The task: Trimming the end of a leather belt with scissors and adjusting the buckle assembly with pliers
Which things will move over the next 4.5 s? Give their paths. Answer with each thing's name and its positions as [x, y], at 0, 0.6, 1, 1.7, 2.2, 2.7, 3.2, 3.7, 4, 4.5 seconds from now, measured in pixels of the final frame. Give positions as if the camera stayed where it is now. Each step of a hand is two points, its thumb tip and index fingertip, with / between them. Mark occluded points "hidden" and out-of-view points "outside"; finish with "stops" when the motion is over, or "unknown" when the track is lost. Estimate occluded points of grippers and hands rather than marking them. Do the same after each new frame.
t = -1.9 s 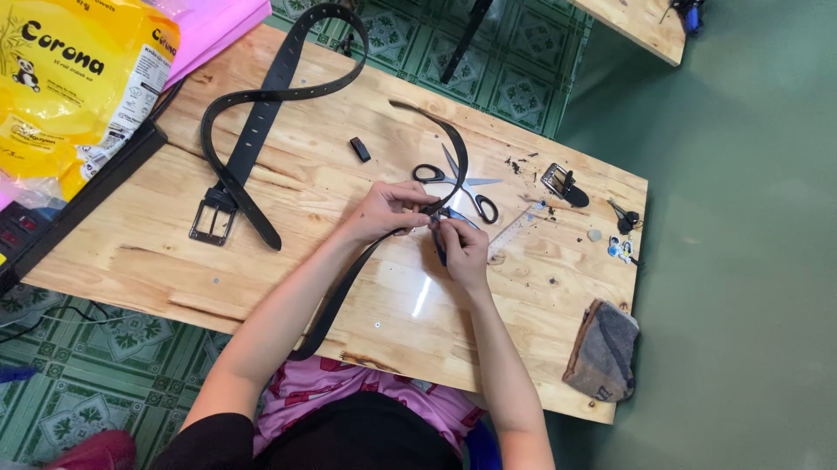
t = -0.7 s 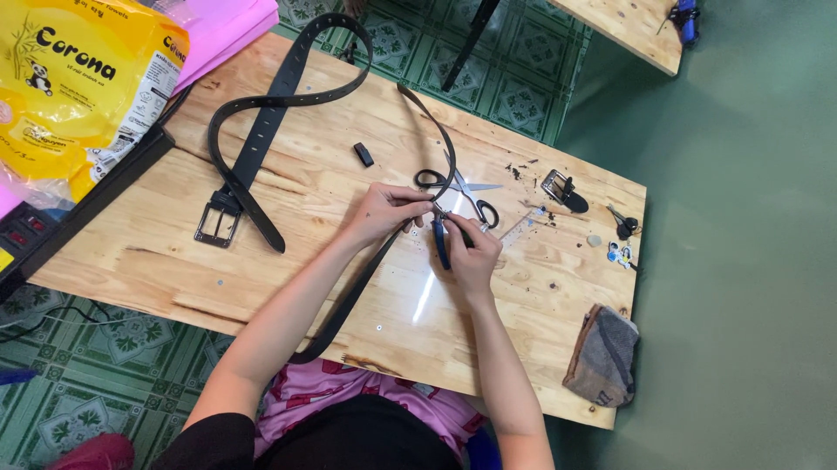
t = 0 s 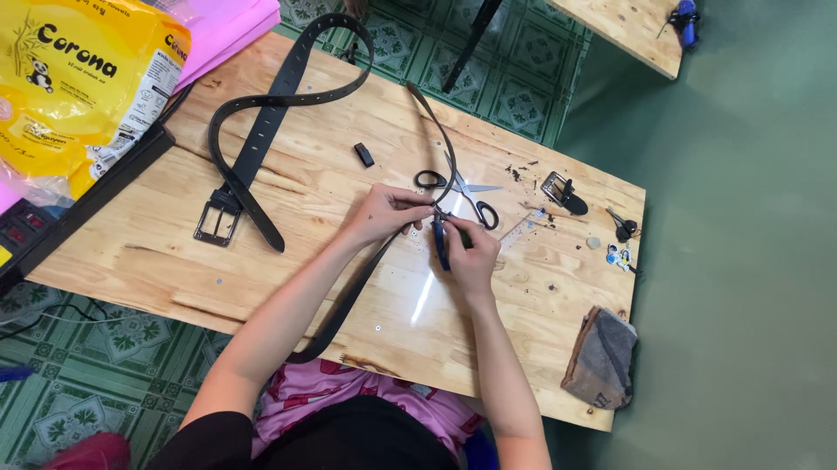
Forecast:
black leather belt strap without buckle: [391, 240] [389, 242] [389, 240] [389, 244] [388, 248] [383, 251] [397, 244] [388, 257] [388, 262] [390, 264]
left hand: [429, 214]/[433, 200] [429, 210]/[433, 197] [428, 215]/[432, 199] [428, 211]/[433, 199] [429, 201]/[433, 202] [427, 200]/[428, 198] [436, 204]/[436, 199] [428, 197]/[431, 202] stops

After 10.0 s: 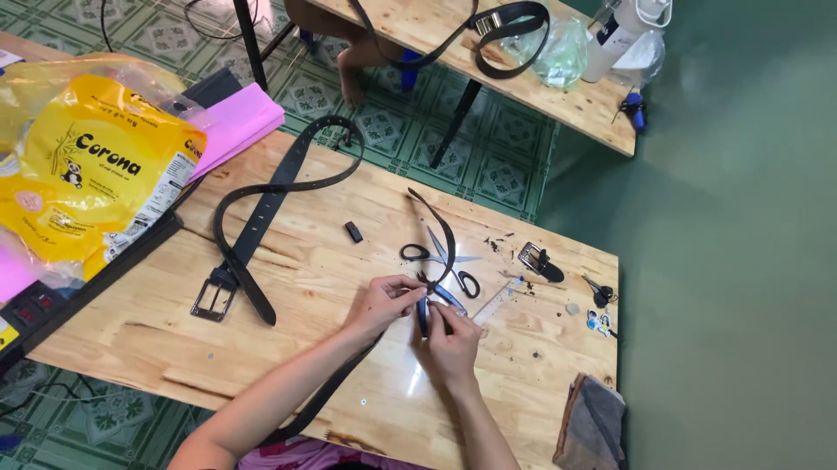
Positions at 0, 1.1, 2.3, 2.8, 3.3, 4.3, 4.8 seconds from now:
black leather belt strap without buckle: [382, 333] [383, 323] [385, 295] [400, 289] [413, 302] [415, 310] [424, 311]
left hand: [424, 291]/[425, 287] [424, 294]/[427, 291] [406, 269]/[400, 254] [408, 271]/[407, 263] [430, 297]/[428, 270] [430, 302]/[432, 281] [423, 306]/[439, 290]
right hand: [428, 307]/[425, 302] [436, 312]/[429, 321] [456, 304]/[452, 295] [462, 299]/[469, 290] [444, 304]/[444, 298] [430, 306]/[434, 300] [431, 303]/[434, 306]

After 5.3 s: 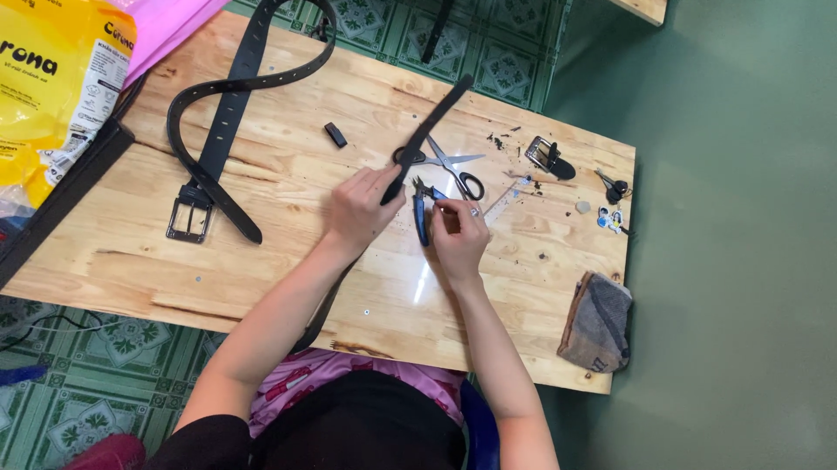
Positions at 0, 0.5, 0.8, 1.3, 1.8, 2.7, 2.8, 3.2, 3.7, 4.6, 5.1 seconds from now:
black leather belt strap without buckle: [391, 193] [390, 191] [389, 190] [388, 189] [401, 201] [412, 224] [411, 228] [415, 235] [415, 232] [389, 211] [385, 182]
blue-handled pliers: [425, 206] [425, 206] [425, 206] [425, 206] [425, 206] [425, 206] [425, 206] [425, 206] [425, 206] [425, 206] [429, 228]
left hand: [404, 182]/[402, 170] [400, 178]/[395, 182] [398, 176]/[393, 183] [397, 178]/[388, 182] [413, 193]/[406, 156] [398, 177]/[402, 172] [400, 179]/[403, 175] [412, 189]/[414, 177] [391, 172]/[395, 201] [412, 186]/[414, 175] [397, 170]/[401, 158]
right hand: [438, 206]/[439, 204] [432, 208]/[432, 207] [428, 208]/[433, 206] [430, 211]/[431, 214] [422, 216]/[419, 193] [439, 213]/[443, 190] [443, 211]/[447, 193] [443, 209]/[447, 194] [441, 209]/[445, 195] [441, 203]/[445, 195] [429, 216]/[444, 189]

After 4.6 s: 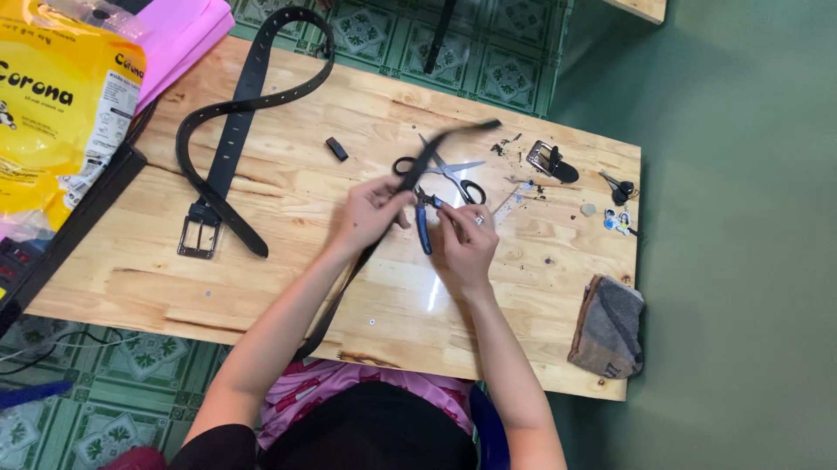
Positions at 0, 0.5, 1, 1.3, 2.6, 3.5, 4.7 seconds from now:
black leather belt strap without buckle: [388, 222] [384, 194] [386, 178] [381, 175] [397, 213] stops
blue-handled pliers: [428, 215] [424, 238] [413, 257] [419, 240] [438, 220] stops
left hand: [411, 197]/[412, 186] [395, 182]/[398, 169] [388, 178]/[393, 164] [383, 175]/[388, 163] [407, 208]/[416, 185] stops
right hand: [439, 212]/[443, 204] [428, 226]/[442, 199] [397, 263]/[417, 241] [407, 248]/[422, 227] [422, 222]/[439, 194] stops

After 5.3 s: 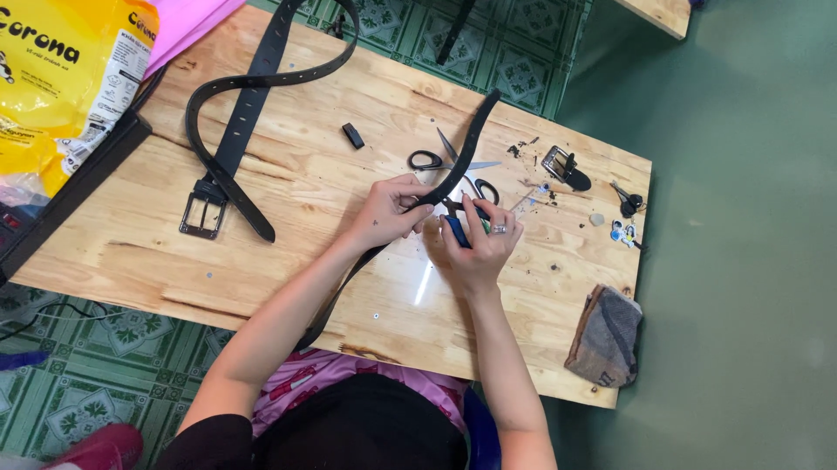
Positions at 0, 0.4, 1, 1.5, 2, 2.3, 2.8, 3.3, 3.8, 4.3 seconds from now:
black leather belt strap without buckle: [413, 209] [412, 208] [410, 208] [416, 207] [400, 213] [401, 216] [405, 206] [401, 199] [391, 193] [394, 179]
blue-handled pliers: [460, 222] [460, 221] [456, 221] [466, 221] [453, 225] [452, 229] [463, 225] [459, 223] [462, 220] [437, 223]
left hand: [430, 210]/[440, 188] [428, 210]/[440, 190] [426, 209]/[439, 188] [431, 209]/[441, 190] [416, 219]/[432, 206] [416, 223]/[430, 212] [417, 211]/[426, 198] [445, 217]/[413, 185] [417, 199]/[400, 181] [398, 166]/[405, 172]
right hand: [442, 214]/[464, 198] [443, 213]/[464, 197] [442, 213]/[459, 199] [449, 214]/[471, 195] [439, 223]/[450, 204] [437, 227]/[448, 212] [446, 220]/[464, 203] [442, 218]/[458, 202] [445, 217]/[461, 197] [419, 226]/[430, 203]

